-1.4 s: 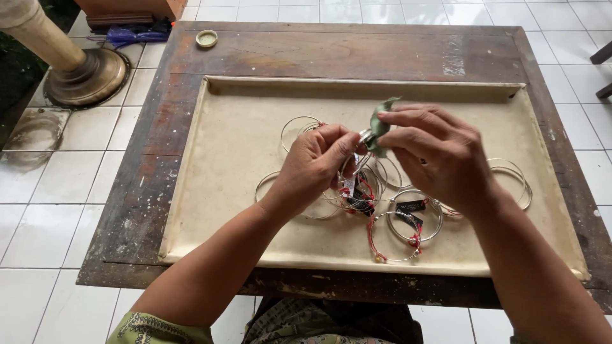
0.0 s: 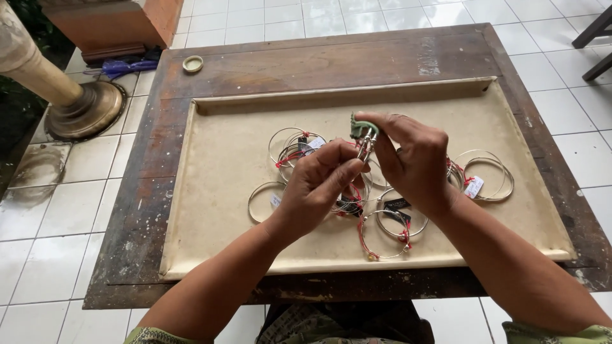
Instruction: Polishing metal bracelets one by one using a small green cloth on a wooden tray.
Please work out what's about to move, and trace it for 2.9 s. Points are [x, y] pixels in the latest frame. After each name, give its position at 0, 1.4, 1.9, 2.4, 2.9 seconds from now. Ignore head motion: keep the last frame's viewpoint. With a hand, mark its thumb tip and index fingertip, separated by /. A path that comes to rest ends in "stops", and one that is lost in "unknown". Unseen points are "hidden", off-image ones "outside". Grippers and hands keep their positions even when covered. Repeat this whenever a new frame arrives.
small green cloth: [362, 127] [366, 124] [353, 136] [358, 139] [356, 133]
bunch of silver bracelets with red string: [362, 158] [359, 155] [351, 179] [357, 161] [352, 156]
left hand: [359, 165]/[368, 168] [350, 158]/[366, 166] [346, 157]/[358, 170] [343, 157]/[359, 166] [344, 155]/[353, 174]
right hand: [373, 124]/[357, 118] [378, 126]/[371, 121] [355, 155]/[342, 141] [368, 139]/[356, 127] [363, 136]/[357, 124]

